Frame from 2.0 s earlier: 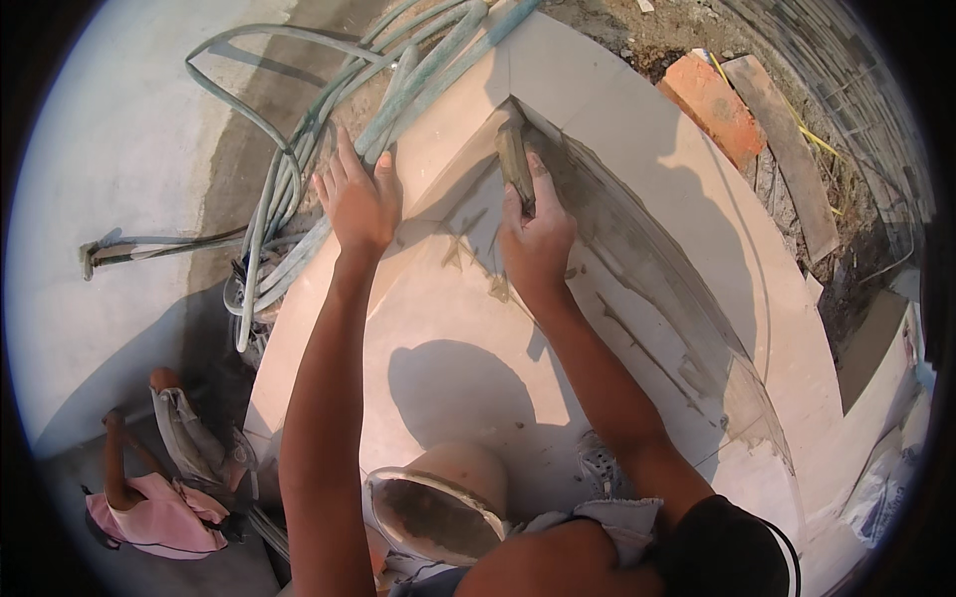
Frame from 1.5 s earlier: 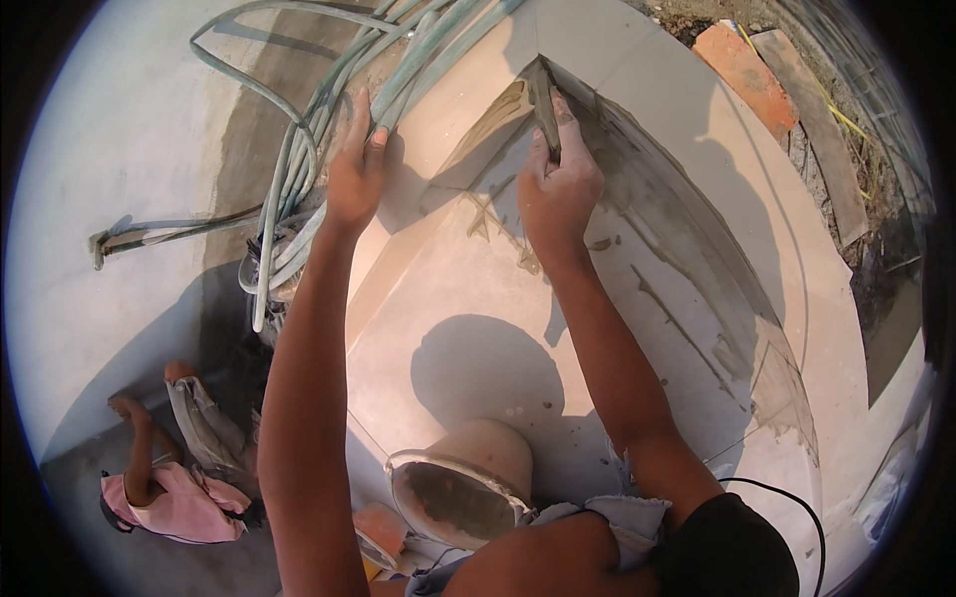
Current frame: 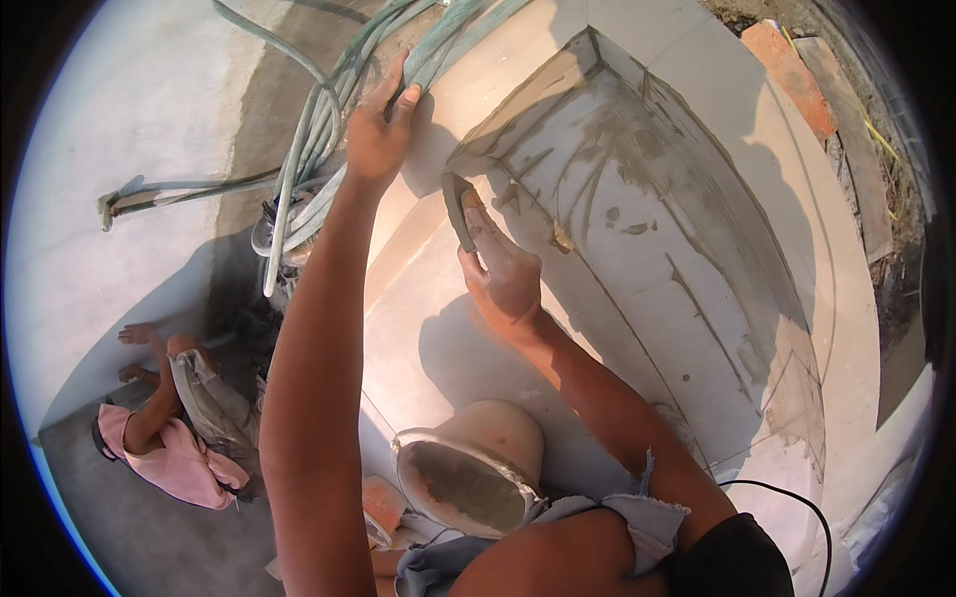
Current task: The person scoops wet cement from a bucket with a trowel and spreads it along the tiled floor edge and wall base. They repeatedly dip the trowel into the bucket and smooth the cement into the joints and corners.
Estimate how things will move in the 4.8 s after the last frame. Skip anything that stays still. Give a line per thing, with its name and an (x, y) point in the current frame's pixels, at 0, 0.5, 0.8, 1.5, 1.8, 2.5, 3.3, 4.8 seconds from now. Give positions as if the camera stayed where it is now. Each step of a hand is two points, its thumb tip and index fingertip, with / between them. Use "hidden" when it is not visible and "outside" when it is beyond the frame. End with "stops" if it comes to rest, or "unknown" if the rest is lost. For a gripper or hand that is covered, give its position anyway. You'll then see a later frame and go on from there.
small cement-coated rectangular spreader: (457, 210) (508, 174) (444, 239) (545, 130) (484, 157) (446, 233) (429, 235) (422, 258)
coiled pale green hose: (370, 63) (369, 65) (370, 63) (369, 67) (366, 63) (403, 98) stops
left hand: (419, 85)/(405, 52) (417, 86)/(402, 59) (421, 82)/(407, 55) (415, 87)/(402, 59) (419, 80)/(406, 51) (358, 377)/(350, 318) (342, 535)/(336, 513) (355, 521)/(359, 501)
right hand: (470, 237)/(471, 200) (498, 213)/(511, 174) (461, 248)/(464, 212) (550, 161)/(553, 127) (496, 185)/(500, 149) (470, 245)/(457, 211) (441, 259)/(440, 223) (428, 273)/(429, 269)

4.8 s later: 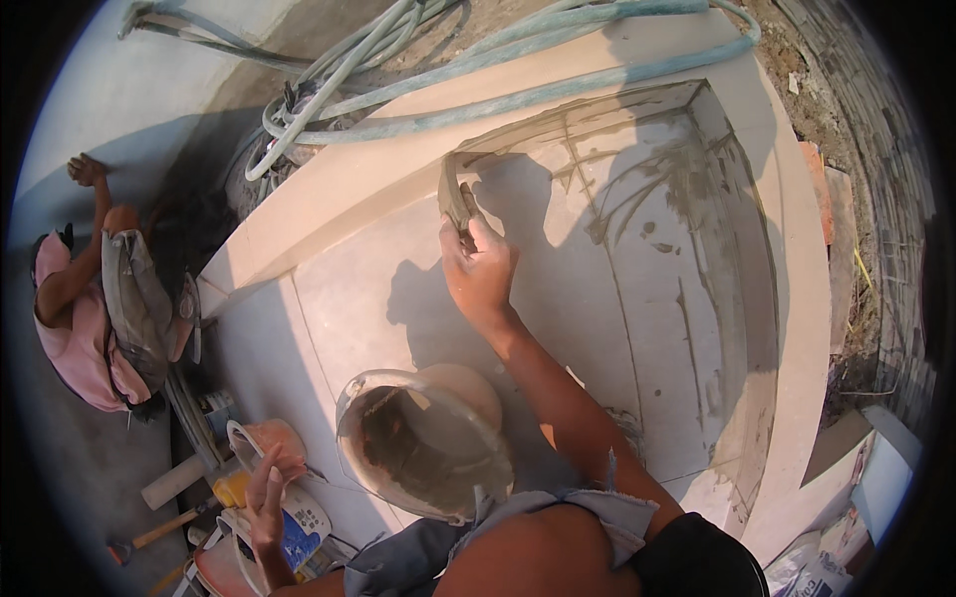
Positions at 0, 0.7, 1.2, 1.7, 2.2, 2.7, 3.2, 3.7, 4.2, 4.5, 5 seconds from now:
small cement-coated rectangular spreader: (454, 197) (611, 131) (682, 122) (477, 194) (468, 201) (474, 202) (467, 191) (637, 210) (600, 116) (553, 114) (402, 197)
left hand: (273, 470)/(278, 447) (275, 468)/(279, 440) (299, 480)/(300, 448) (307, 472)/(305, 435) (303, 483)/(301, 447) (305, 483)/(306, 448) (309, 482)/(309, 443) (353, 474)/(346, 437) (354, 449)/(362, 419) (354, 464)/(361, 432) (340, 466)/(368, 462)
right hand: (456, 214)/(455, 212) (600, 156)/(592, 159) (664, 142)/(670, 136) (477, 220)/(479, 203) (460, 220)/(456, 212) (492, 192)/(483, 186) (501, 181)/(487, 173) (659, 226)/(639, 204) (598, 126)/(621, 127) (550, 119)/(575, 114) (405, 195)/(424, 193)

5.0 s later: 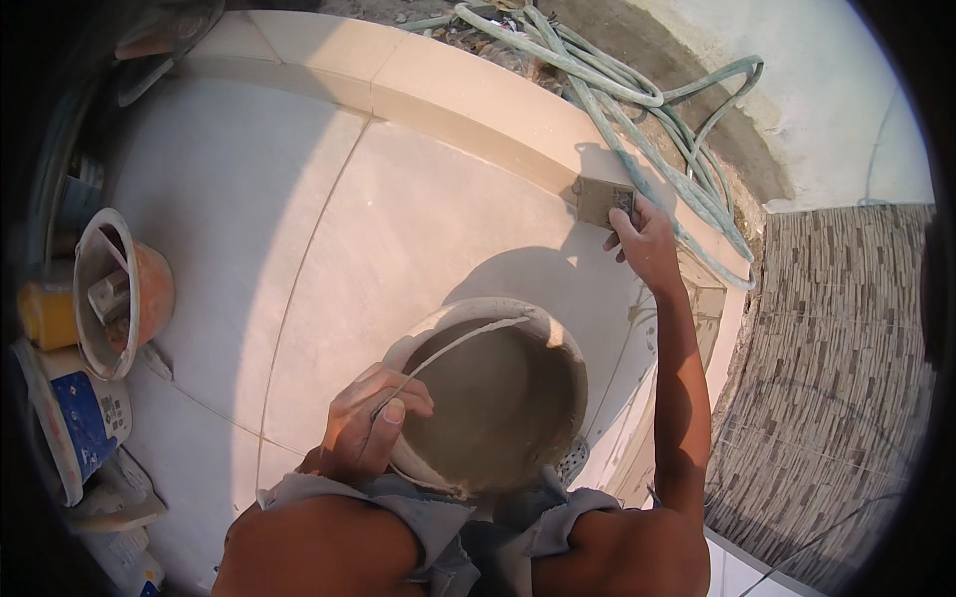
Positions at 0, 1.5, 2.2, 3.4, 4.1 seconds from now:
small cement-coated rectangular spreader: (605, 203) (638, 227) (621, 220) (657, 253) (605, 186)
pale cement bucket with wire handle: (484, 396) (402, 317) (387, 324) stops
left hand: (398, 398)/(423, 403) (211, 339)/(254, 391) (248, 312)/(260, 294) (248, 319)/(259, 301) (253, 318)/(266, 301)
right hand: (620, 210)/(617, 217) (639, 237)/(628, 219) (642, 228)/(626, 214) (655, 259)/(660, 251) (626, 201)/(606, 186)

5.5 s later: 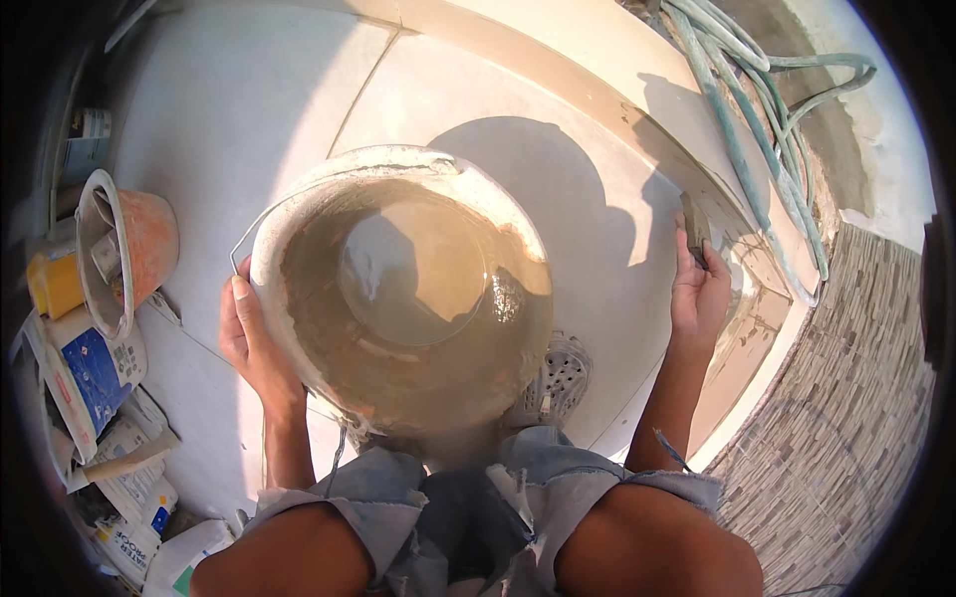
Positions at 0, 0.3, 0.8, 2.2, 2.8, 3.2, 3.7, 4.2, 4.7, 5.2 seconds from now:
small cement-coated rectangular spreader: (695, 228) (658, 118) (615, 113) (778, 299) (781, 265) (690, 162) (601, 68) (582, 68) (535, 73) (550, 77)
pale cement bucket with wire handle: (400, 290) (400, 283) (397, 283) (380, 281) (380, 288) (398, 284) (404, 282) stops
right hand: (713, 246)/(703, 223) (684, 150)/(654, 122) (647, 142)/(616, 113) (775, 308)/(787, 300) (787, 269)/(793, 252) (721, 170)/(719, 146) (630, 101)/(596, 75) (615, 99)/(585, 68) (584, 100)/(544, 79) (589, 121)/(562, 93)

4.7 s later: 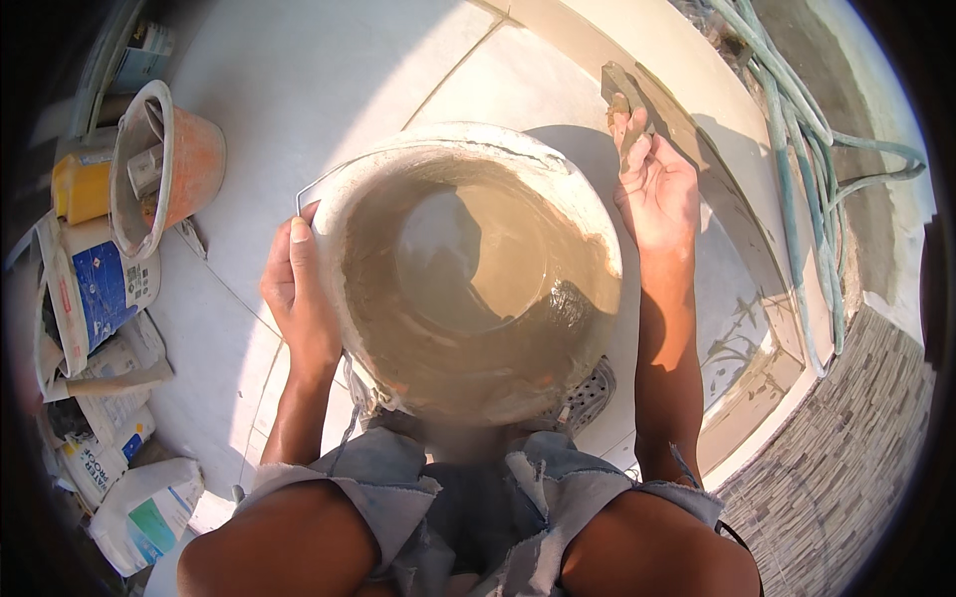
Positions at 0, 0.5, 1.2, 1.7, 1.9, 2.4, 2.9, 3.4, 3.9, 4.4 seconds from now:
small cement-coated rectangular spreader: (626, 103) (643, 111) (719, 135) (711, 124) (723, 194) (547, 68) (572, 84) (668, 157) (514, 15) (497, 14)
left hand: (298, 222)/(327, 206) (305, 226)/(332, 210) (304, 226)/(332, 209) (304, 225)/(330, 208) (300, 227)/(330, 211) (304, 229)/(333, 214) (308, 232)/(335, 218) stops
right hand: (666, 141)/(632, 111) (670, 163)/(651, 129) (724, 159)/(724, 137) (732, 141)/(727, 109) (730, 202)/(727, 189) (572, 80)/(549, 77) (596, 101)/(571, 88) (668, 177)/(659, 147) (556, 33)/(532, 16) (526, 36)/(502, 16)

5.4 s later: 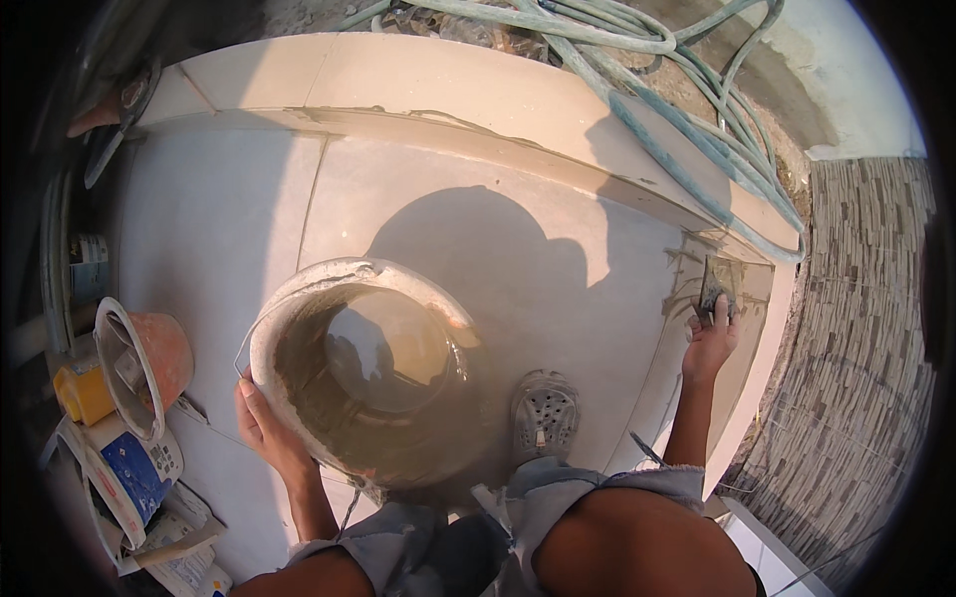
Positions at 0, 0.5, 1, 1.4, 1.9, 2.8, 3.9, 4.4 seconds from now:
small cement-coated rectangular spreader: (719, 288) (656, 180) (361, 126) (675, 274) (632, 221) (647, 243) (621, 242) (537, 355)
right hand: (723, 296)/(718, 290) (657, 174)/(669, 185) (363, 134)/(385, 125) (678, 287)/(677, 271) (624, 229)/(638, 215) (661, 248)/(660, 245) (623, 250)/(620, 244) (540, 372)/(535, 354)

